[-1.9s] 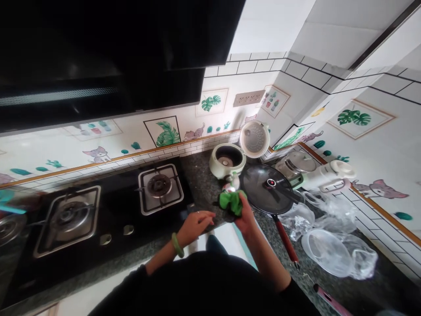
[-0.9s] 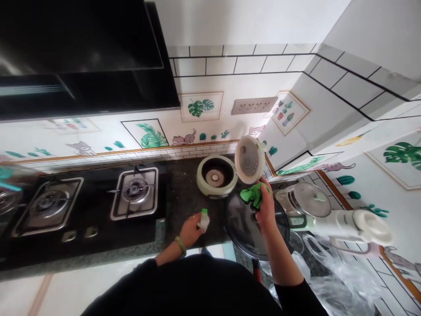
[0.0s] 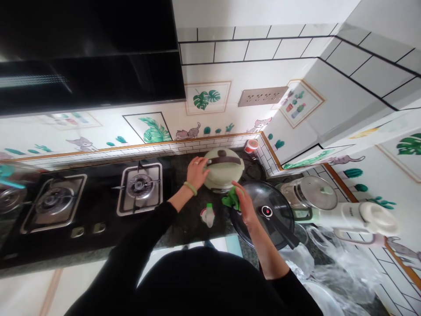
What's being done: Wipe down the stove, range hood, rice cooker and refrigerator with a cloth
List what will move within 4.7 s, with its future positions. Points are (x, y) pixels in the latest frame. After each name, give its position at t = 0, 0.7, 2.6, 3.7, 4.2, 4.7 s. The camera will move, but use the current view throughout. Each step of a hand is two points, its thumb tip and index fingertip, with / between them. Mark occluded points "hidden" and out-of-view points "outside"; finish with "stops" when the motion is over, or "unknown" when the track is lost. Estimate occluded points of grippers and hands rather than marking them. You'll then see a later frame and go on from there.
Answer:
green and gray cloth: (230, 199) (236, 194) (168, 215) (218, 215) (219, 213) (185, 218)
white and green spray bottle: (208, 215) (208, 215) (208, 215) hidden (257, 275) (205, 197)
left hand: (208, 170)/(209, 160) (208, 166)/(210, 158) (169, 201)/(171, 203) (229, 207)/(229, 200) (226, 208)/(227, 202) (189, 204)/(190, 205)
right hand: (235, 187)/(233, 183) (245, 182)/(236, 182) (204, 231)/(221, 212) unknown

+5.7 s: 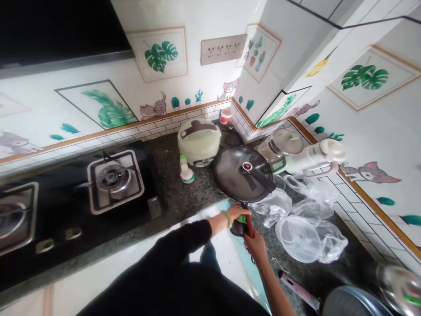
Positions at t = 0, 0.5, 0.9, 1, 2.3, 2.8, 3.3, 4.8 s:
green and gray cloth: (239, 223) (248, 242) (267, 280) (239, 279) (60, 258) (51, 279) (148, 272) (172, 187)
white and green spray bottle: (186, 171) (186, 171) (186, 171) (186, 171) (186, 171) (186, 171) (191, 174) (220, 168)
black lidded wok with red handle: (243, 173) (258, 177) (224, 159) (188, 161) (82, 180) stops
right hand: (243, 232)/(244, 235) (270, 262)/(271, 260) unknown

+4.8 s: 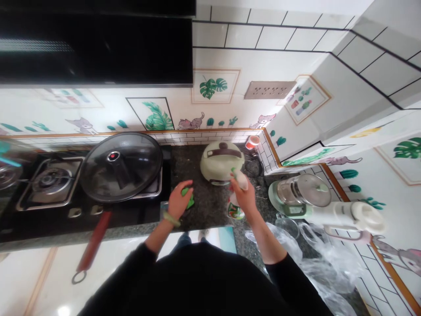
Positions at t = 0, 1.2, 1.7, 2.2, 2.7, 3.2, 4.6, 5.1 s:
green and gray cloth: (188, 198) (185, 199) (181, 203) (192, 203) (185, 210) (179, 210) (224, 196) (212, 192)
white and green spray bottle: (237, 195) (253, 186) (245, 180) (245, 202) (220, 194) (209, 190) (264, 202) (264, 202)
left hand: (192, 187)/(193, 181) (187, 188)/(188, 181) (183, 192)/(184, 185) (197, 191)/(197, 185) (189, 196)/(187, 190) (180, 196)/(180, 189) (221, 199)/(222, 185) (208, 178)/(209, 180)
right hand: (231, 178)/(231, 175) (242, 163)/(243, 165) (233, 159)/(235, 162) (247, 183)/(243, 188) (213, 189)/(215, 189) (203, 187)/(207, 184) (234, 195)/(228, 196) (228, 191)/(223, 187)

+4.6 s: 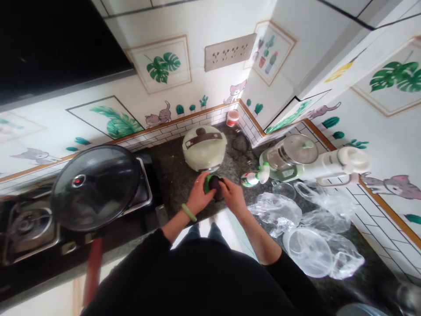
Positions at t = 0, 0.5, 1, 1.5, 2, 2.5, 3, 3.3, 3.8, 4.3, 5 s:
green and gray cloth: (213, 185) (199, 186) (201, 186) (209, 196) (213, 182) (205, 151) (201, 152) (195, 153) (233, 154) (195, 139) (192, 143)
left hand: (211, 188)/(209, 174) (189, 173)/(191, 175) (202, 182)/(203, 183) (208, 198)/(206, 178) (203, 178)/(207, 174) (183, 151)/(185, 148) (182, 154)/(186, 148) (182, 155)/(186, 148) (191, 162)/(189, 151) (200, 171)/(201, 162) (200, 171)/(201, 157)
right hand: (221, 181)/(217, 184) (214, 180)/(209, 176) (217, 177)/(202, 178) (213, 189)/(206, 194) (219, 177)/(216, 167) (195, 157)/(196, 147) (198, 161)/(195, 152) (190, 166)/(183, 163) (236, 148)/(233, 143) (186, 152)/(179, 148) (186, 141)/(186, 142)

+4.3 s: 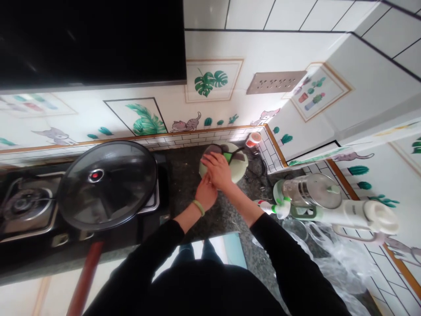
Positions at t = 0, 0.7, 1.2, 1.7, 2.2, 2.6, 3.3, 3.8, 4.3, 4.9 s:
green and gray cloth: (219, 154) (215, 157) (215, 158) (212, 156) (210, 158) (209, 156) (207, 158) (212, 157) stops
right hand: (208, 165)/(201, 159) (209, 154)/(207, 154) (213, 161)/(210, 161) (206, 164)/(204, 164) (206, 165)/(203, 166) (206, 164)/(203, 167) (207, 165)/(204, 167) (207, 159)/(204, 155) (210, 161)/(206, 158) (207, 160)/(203, 159)

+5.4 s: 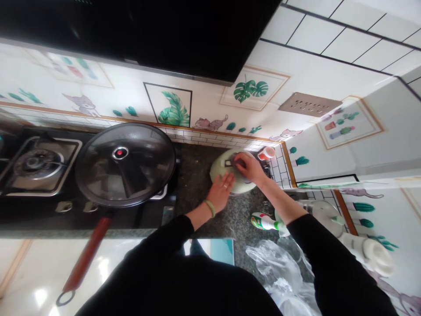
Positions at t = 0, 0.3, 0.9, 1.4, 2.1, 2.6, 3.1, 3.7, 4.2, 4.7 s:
green and gray cloth: (239, 163) (235, 162) (241, 159) (247, 156) (249, 159) (250, 158) (264, 165) (258, 161) (262, 169) (252, 163)
left hand: (227, 190)/(234, 178) (226, 190)/(234, 178) (227, 189)/(234, 179) (226, 189)/(234, 179) (225, 191)/(233, 178) (224, 191)/(233, 177) (227, 187)/(233, 176) (232, 184)/(236, 175) stops
right hand: (235, 164)/(232, 162) (231, 165)/(227, 163) (235, 154)/(230, 147) (237, 151)/(230, 149) (251, 154)/(240, 155) (255, 155)/(243, 158) (269, 154)/(256, 152) (261, 150)/(251, 147) (263, 171)/(257, 161) (242, 164)/(238, 154)

